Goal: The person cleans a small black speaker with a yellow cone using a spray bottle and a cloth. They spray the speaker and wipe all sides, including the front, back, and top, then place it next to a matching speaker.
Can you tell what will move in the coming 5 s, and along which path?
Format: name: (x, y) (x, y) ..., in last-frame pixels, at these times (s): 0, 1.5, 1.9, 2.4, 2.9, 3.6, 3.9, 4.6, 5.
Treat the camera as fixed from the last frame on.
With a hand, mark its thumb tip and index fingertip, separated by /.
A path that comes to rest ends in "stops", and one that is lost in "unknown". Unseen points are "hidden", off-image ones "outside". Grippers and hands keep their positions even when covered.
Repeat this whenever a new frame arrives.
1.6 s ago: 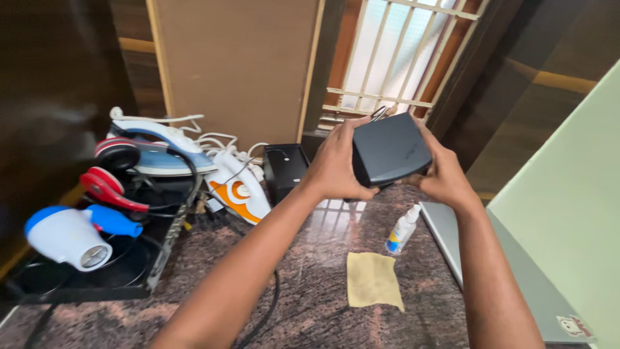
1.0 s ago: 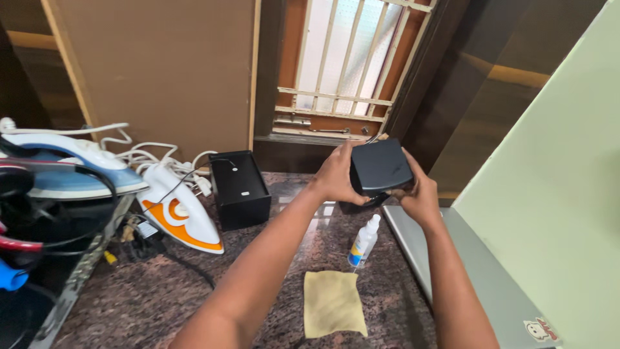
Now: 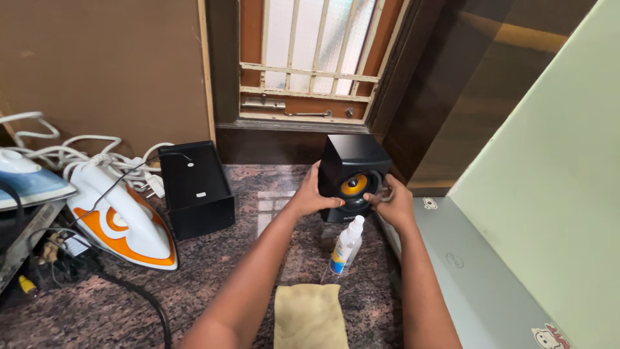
small black speaker with yellow cone: (353, 177) (403, 156) (412, 152) (419, 149) (134, 321) stops
small black speaker with trailing wire: (197, 189) (197, 189) (197, 189) (197, 189) (197, 189) (197, 189) (197, 189) (262, 198) (266, 208)
left hand: (342, 204)/(326, 158) (362, 205)/(354, 169) (367, 210)/(363, 170) (365, 211)/(363, 170) (349, 217)/(354, 180) (312, 205)/(315, 163) (268, 204)/(262, 167) (261, 224)/(251, 190) (261, 224)/(251, 191)
right hand: (363, 195)/(378, 188) (389, 201)/(409, 179) (393, 202)/(411, 183) (398, 202)/(411, 183) (406, 205)/(415, 188) (386, 190)/(386, 176) (317, 213)/(315, 198) (266, 219)/(309, 192) (286, 219)/(317, 207)

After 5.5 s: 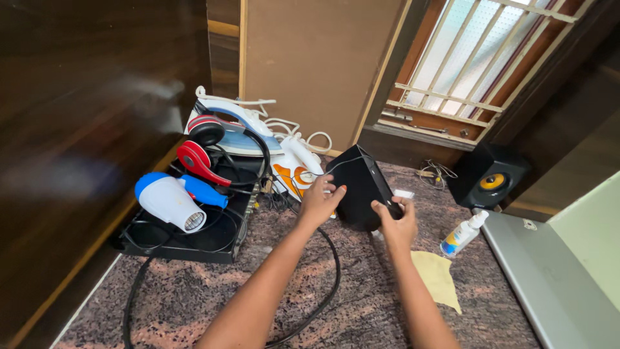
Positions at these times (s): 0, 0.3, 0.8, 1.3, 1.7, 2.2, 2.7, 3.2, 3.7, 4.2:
small black speaker with trailing wire: (360, 188) (354, 184) (335, 185) (345, 212) (328, 217) (326, 217) (333, 211) (333, 211) (331, 210) (328, 210)
white spray bottle: (462, 235) (462, 235) (462, 235) (462, 235) (462, 235) (462, 235) (462, 235) (462, 235) (462, 235) (390, 226)
yellow cloth: (436, 279) (436, 279) (436, 279) (436, 279) (436, 279) (436, 279) (436, 279) (372, 281) (415, 244) (389, 240)
left hand: (344, 189)/(329, 177) (359, 194)/(316, 165) (332, 187)/(301, 155) (336, 217)/(310, 166) (323, 229)/(300, 168) (299, 273)/(278, 249) (329, 282)/(343, 269) (329, 217)/(306, 152) (333, 214)/(305, 157) (331, 215)/(306, 159)
right hand: (375, 205)/(392, 202) (353, 215)/(385, 204) (341, 220)/(373, 196) (366, 205)/(374, 189) (348, 217)/(369, 191) (346, 218)/(368, 193) (363, 220)/(376, 205) (367, 263)/(383, 252) (428, 217)/(437, 216) (403, 207)/(411, 198)

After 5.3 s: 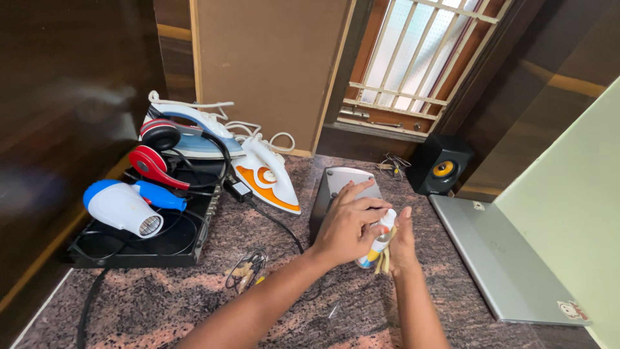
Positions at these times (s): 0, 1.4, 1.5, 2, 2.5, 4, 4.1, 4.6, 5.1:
small black speaker with trailing wire: (339, 202) (347, 209) (348, 209) (347, 210) (346, 210) (358, 212) (359, 212) (361, 211) (353, 215)
white spray bottle: (377, 239) hidden hidden hidden hidden (424, 221) (423, 225) (423, 229) (412, 227)
yellow cloth: (384, 258) (435, 223) (436, 225) (432, 222) (431, 222) (416, 244) (416, 247) (420, 252) (458, 244)
left hand: (383, 230)/(387, 215) (347, 207)/(332, 164) (347, 207)/(332, 163) (347, 207)/(329, 159) (347, 207)/(329, 160) (361, 216)/(358, 169) (362, 217)/(359, 170) (360, 216)/(358, 170) (371, 209)/(362, 166)
right hand: (409, 211)/(373, 209) (378, 166)/(387, 191) (376, 166)/(385, 191) (363, 176)/(375, 184) (362, 176)/(377, 182) (406, 217)/(425, 208) (404, 220)/(425, 210) (402, 232)/(421, 211) (470, 197)/(464, 202)

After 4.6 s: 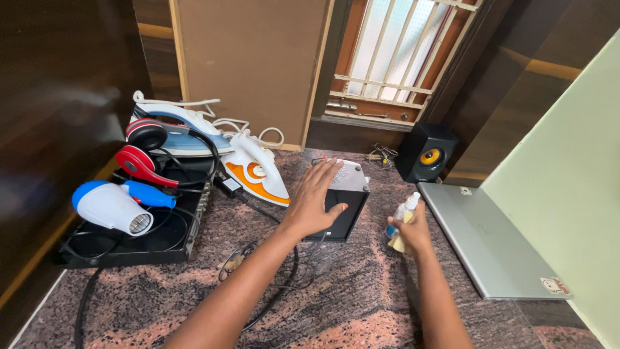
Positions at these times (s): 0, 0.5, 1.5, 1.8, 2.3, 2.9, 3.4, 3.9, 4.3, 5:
small black speaker with trailing wire: (343, 201) (333, 204) (333, 204) (327, 202) (322, 201) stops
white spray bottle: (403, 215) (388, 210) stops
yellow cloth: (400, 237) (431, 224) (358, 193) (374, 165) (335, 184) (337, 190) (338, 167) (330, 166) stops
left hand: (344, 206)/(340, 161) (353, 198)/(342, 157) (341, 184)/(339, 176) (332, 190)/(310, 148) (330, 208)/(304, 155) (331, 212)/(305, 156) stops
right hand: (389, 221)/(407, 200) (450, 183)/(445, 189) (350, 189)/(354, 166) (383, 164)/(382, 155) (330, 196)/(324, 183) (334, 196)/(329, 194) (340, 177)/(340, 163) (332, 171)/(332, 163) (326, 176)/(327, 172) (320, 174)/(318, 157)

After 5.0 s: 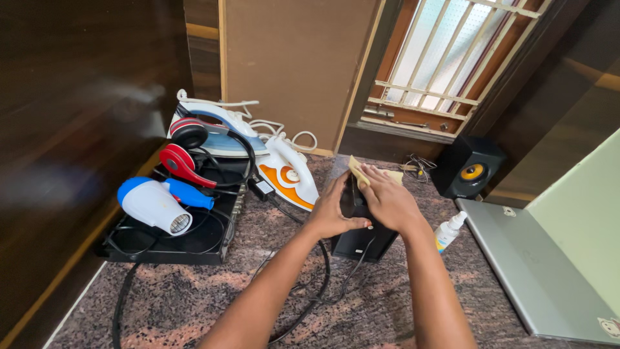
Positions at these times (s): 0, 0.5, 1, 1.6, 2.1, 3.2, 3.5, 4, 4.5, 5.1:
yellow cloth: (373, 175) (366, 181) (382, 193) (367, 186) (371, 188) (403, 184) (408, 197) (402, 188) (397, 184) (396, 183)
left hand: (370, 226)/(347, 169) (369, 226)/(348, 174) (366, 226)/(348, 169) (367, 226)/(349, 172) (367, 225)/(351, 170) (388, 168)/(367, 153) (385, 167)/(366, 157) (382, 169)/(368, 161) (373, 164)/(366, 155) (372, 156)/(363, 155)
right hand: (363, 184)/(361, 167) (364, 195)/(358, 183) (368, 210)/(371, 193) (366, 203)/(363, 192) (367, 205)/(368, 194) (394, 196)/(387, 188) (399, 209)/(395, 201) (394, 202)/(392, 194) (375, 192)/(373, 175) (373, 198)/(369, 194)

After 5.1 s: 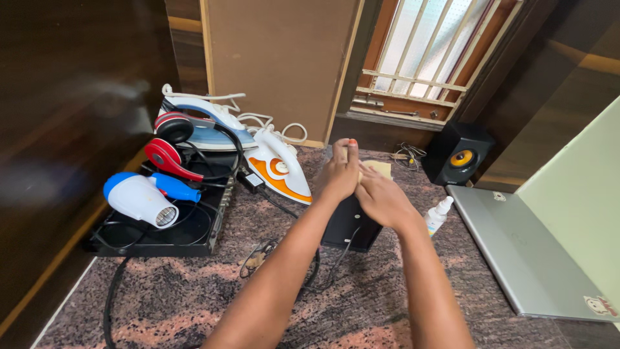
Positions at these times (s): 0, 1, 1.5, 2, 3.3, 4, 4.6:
small black speaker with trailing wire: (352, 210) (355, 209) (356, 210) (361, 208) (351, 203) (319, 205) (328, 190)
yellow cloth: (377, 170) (384, 172) (389, 174) (409, 178) (387, 196) (340, 173) (324, 212)
left hand: (353, 144)/(345, 143) (361, 145)/(349, 144) (364, 148)/(351, 148) (386, 161)/(361, 157) (365, 199)/(325, 150) (321, 177)/(290, 143) (315, 172)/(292, 144)
right hand: (354, 185)/(352, 181) (364, 184)/(361, 170) (371, 186)/(371, 183) (426, 173)/(411, 175) (397, 199)/(387, 190) (325, 204)/(327, 177) (328, 218)/(324, 202)

